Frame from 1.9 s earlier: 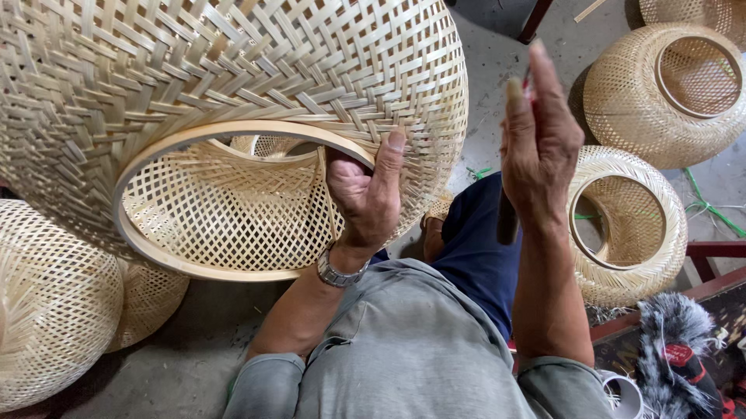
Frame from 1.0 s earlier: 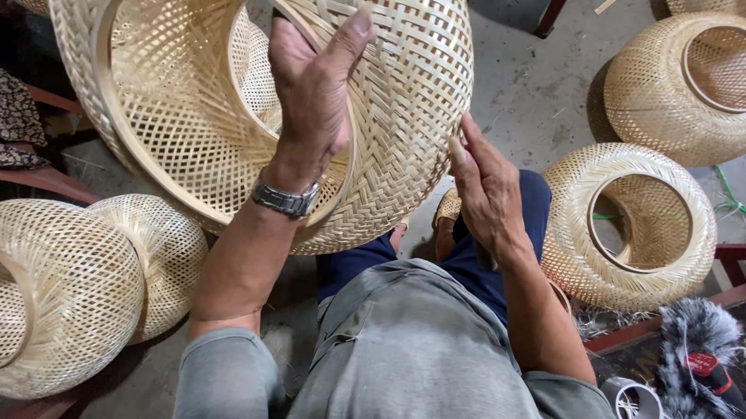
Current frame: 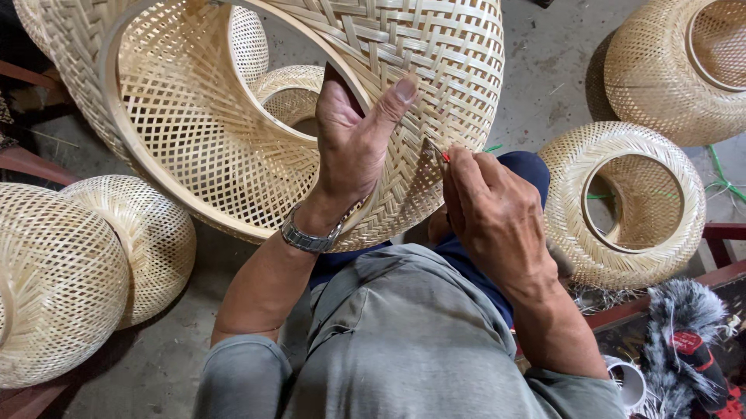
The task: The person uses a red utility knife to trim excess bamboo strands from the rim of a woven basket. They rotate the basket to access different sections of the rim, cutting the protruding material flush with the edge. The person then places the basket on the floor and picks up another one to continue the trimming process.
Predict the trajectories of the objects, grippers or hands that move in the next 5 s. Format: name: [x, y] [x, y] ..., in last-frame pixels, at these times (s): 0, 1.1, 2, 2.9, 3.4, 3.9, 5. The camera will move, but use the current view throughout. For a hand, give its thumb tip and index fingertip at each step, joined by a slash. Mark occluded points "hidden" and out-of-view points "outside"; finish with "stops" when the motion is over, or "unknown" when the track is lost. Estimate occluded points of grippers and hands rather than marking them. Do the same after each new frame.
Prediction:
woven bamboo basket: [274, 87] [263, 85] [260, 82] [281, 58] [233, 64] [244, 65] [225, 62]
red utility knife: [448, 159] [457, 160] [467, 166] [497, 137] [463, 162] [463, 172] [433, 153]
left hand: [405, 90]/[398, 70] [396, 95]/[388, 97] [393, 97]/[382, 101] outside [356, 21]/outside [365, 58]/[338, 7] [346, 119]/[320, 87]
right hand: [446, 175]/[453, 155] [445, 167]/[454, 143] [426, 152]/[437, 138] [438, 147]/[482, 68] [421, 157]/[447, 101] [424, 160]/[446, 112] [418, 169]/[456, 100]

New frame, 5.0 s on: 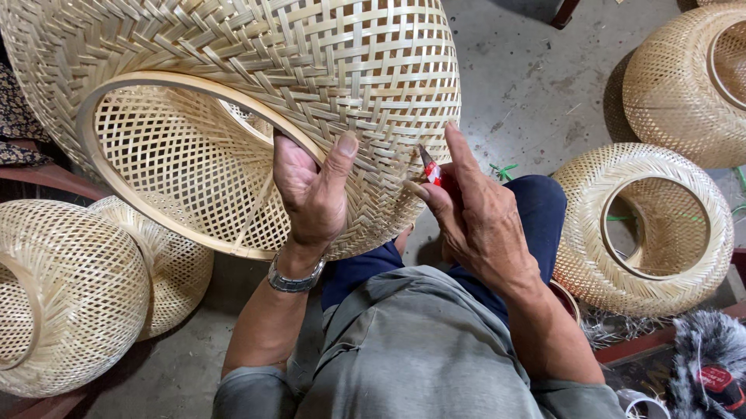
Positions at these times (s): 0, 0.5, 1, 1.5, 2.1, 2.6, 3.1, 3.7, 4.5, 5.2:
woven bamboo basket: [239, 93] [241, 94] [238, 94] [227, 100] [222, 95] [226, 99] [224, 101] [228, 97] [280, 93] [260, 96]
red utility knife: [434, 175] [434, 173] [433, 172] [417, 166] [474, 154] [415, 172] [401, 167] [457, 147] [527, 122] [457, 182]
left hand: [350, 143]/[327, 114] [352, 145]/[328, 116] [354, 146]/[327, 109] [351, 144]/[326, 108] [323, 135]/[293, 97] [361, 137]/[332, 103] [370, 142]/[350, 121] [370, 134]/[352, 112] [266, 107]/[316, 83] outside
right hand: [420, 190]/[456, 125] [422, 189]/[455, 122] [424, 188]/[454, 120] [410, 172]/[423, 121] [465, 160]/[497, 117] [404, 187]/[426, 119] [396, 184]/[401, 121] [440, 153]/[437, 121] [474, 136]/[518, 32] [421, 179]/[457, 120]

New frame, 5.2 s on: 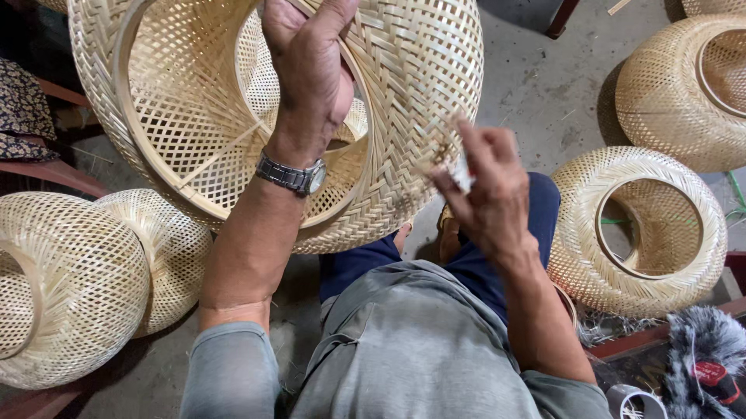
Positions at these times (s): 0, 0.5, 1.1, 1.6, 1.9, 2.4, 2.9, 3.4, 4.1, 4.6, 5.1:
woven bamboo basket: [270, 87] [273, 85] [275, 93] [259, 104] [258, 102] [259, 105] [259, 101] [267, 103] [260, 97] [259, 100] [268, 98]
red utility knife: [462, 175] [429, 191] [432, 193] [463, 156] [444, 145] [435, 148] [455, 150] [452, 149] [448, 148] [455, 149] [474, 144]
left hand: outside [351, 14]/[335, 22] [371, 41]/[350, 66] [375, 75]/[349, 108] [384, 93]/[372, 116] [392, 89]/[388, 116] [387, 86]/[380, 91] [385, 93]/[373, 116] [410, 107]/[403, 138] [409, 109]/[408, 110] [387, 114]/[381, 132]
right hand: [426, 172]/[462, 114] [396, 200]/[411, 131] [404, 199]/[423, 134] [456, 163]/[472, 111] [433, 158]/[460, 97] [427, 165]/[441, 102] [432, 159]/[429, 124] [491, 118]/[499, 89] [433, 163]/[463, 94] [429, 166]/[430, 115] [457, 146]/[475, 97]

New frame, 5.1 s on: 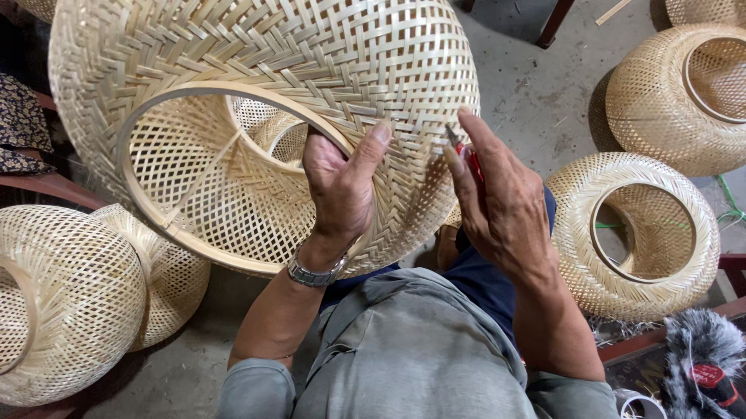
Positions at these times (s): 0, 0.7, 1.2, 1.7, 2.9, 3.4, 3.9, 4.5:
woven bamboo basket: [266, 114] [268, 117] [271, 114] [269, 119] [285, 101] [274, 112] [277, 113] [267, 112]
red utility knife: [469, 157] [437, 161] [442, 160] [475, 184] [461, 177] [463, 179] [454, 190] [428, 183]
left hand: [383, 129]/[377, 146] [407, 148]/[411, 151] [407, 150]/[408, 145] [413, 160]/[417, 160] [373, 89]/[306, 40] [381, 120]/[323, 65] [395, 144]/[380, 112] [396, 149]/[383, 126]
right hand: [453, 159]/[468, 113] [436, 181]/[443, 162] [444, 178]/[449, 160] [429, 186]/[442, 149] [425, 181]/[428, 154] [454, 184]/[462, 136] [443, 201]/[461, 165] [428, 205]/[437, 162]

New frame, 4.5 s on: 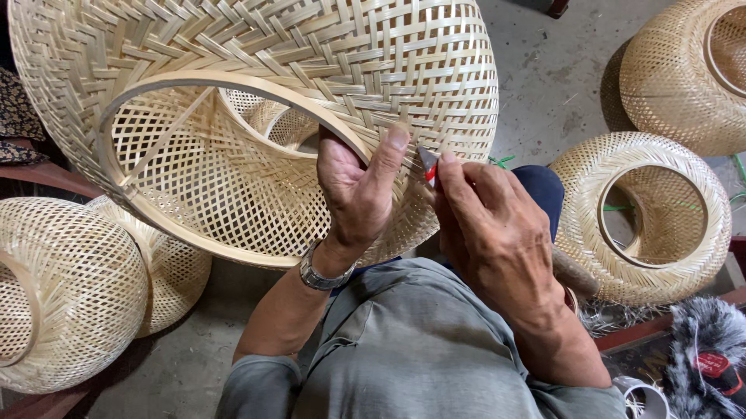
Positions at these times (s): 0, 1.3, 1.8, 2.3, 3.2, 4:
red utility knife: [432, 173] [445, 166] [442, 165] [449, 178] [462, 200] [465, 179]
left hand: [398, 137]/[384, 112] [409, 148]/[382, 125] [413, 150]/[380, 116] [410, 155]/[365, 109] [409, 159]/[367, 130] [390, 150]/[354, 102]
right hand: [433, 197]/[442, 152] [450, 185]/[457, 151] [443, 184]/[450, 152] [445, 190]/[458, 155] [428, 198]/[429, 149] [439, 189]/[437, 142]

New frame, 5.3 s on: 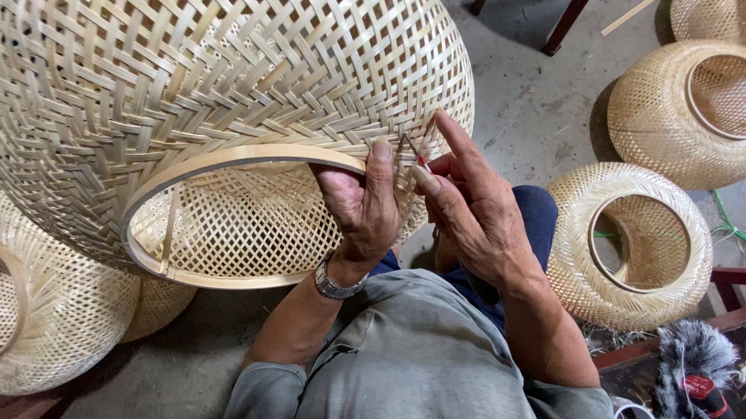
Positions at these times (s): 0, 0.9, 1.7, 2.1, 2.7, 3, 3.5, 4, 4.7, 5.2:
woven bamboo basket: [233, 122] [249, 98] [314, 94] [336, 111] [278, 89] [277, 95] [250, 93] [250, 98] [258, 87] [249, 87]
red utility knife: [423, 164] [491, 187] [526, 147] [533, 174] [493, 206] [485, 213] [448, 169] [442, 161] [518, 126] [446, 166]
left hand: [385, 154]/[360, 142] [326, 92]/[329, 115] [376, 58]/[346, 81] [285, 53]/[339, 69] [365, 29]/outside [344, 42]/outside [347, 63]/[264, 31] [357, 82]/[281, 52] [311, 46]/[242, 7] [337, 46]/outside
right hand: [429, 180]/[441, 115] [489, 131]/[484, 103] [473, 153]/[533, 74] [479, 196]/[531, 97] [485, 184]/[474, 174] [477, 201]/[462, 199] [435, 181]/[469, 117] [422, 169]/[459, 102] [513, 121]/[545, 77] [436, 176]/[449, 132]

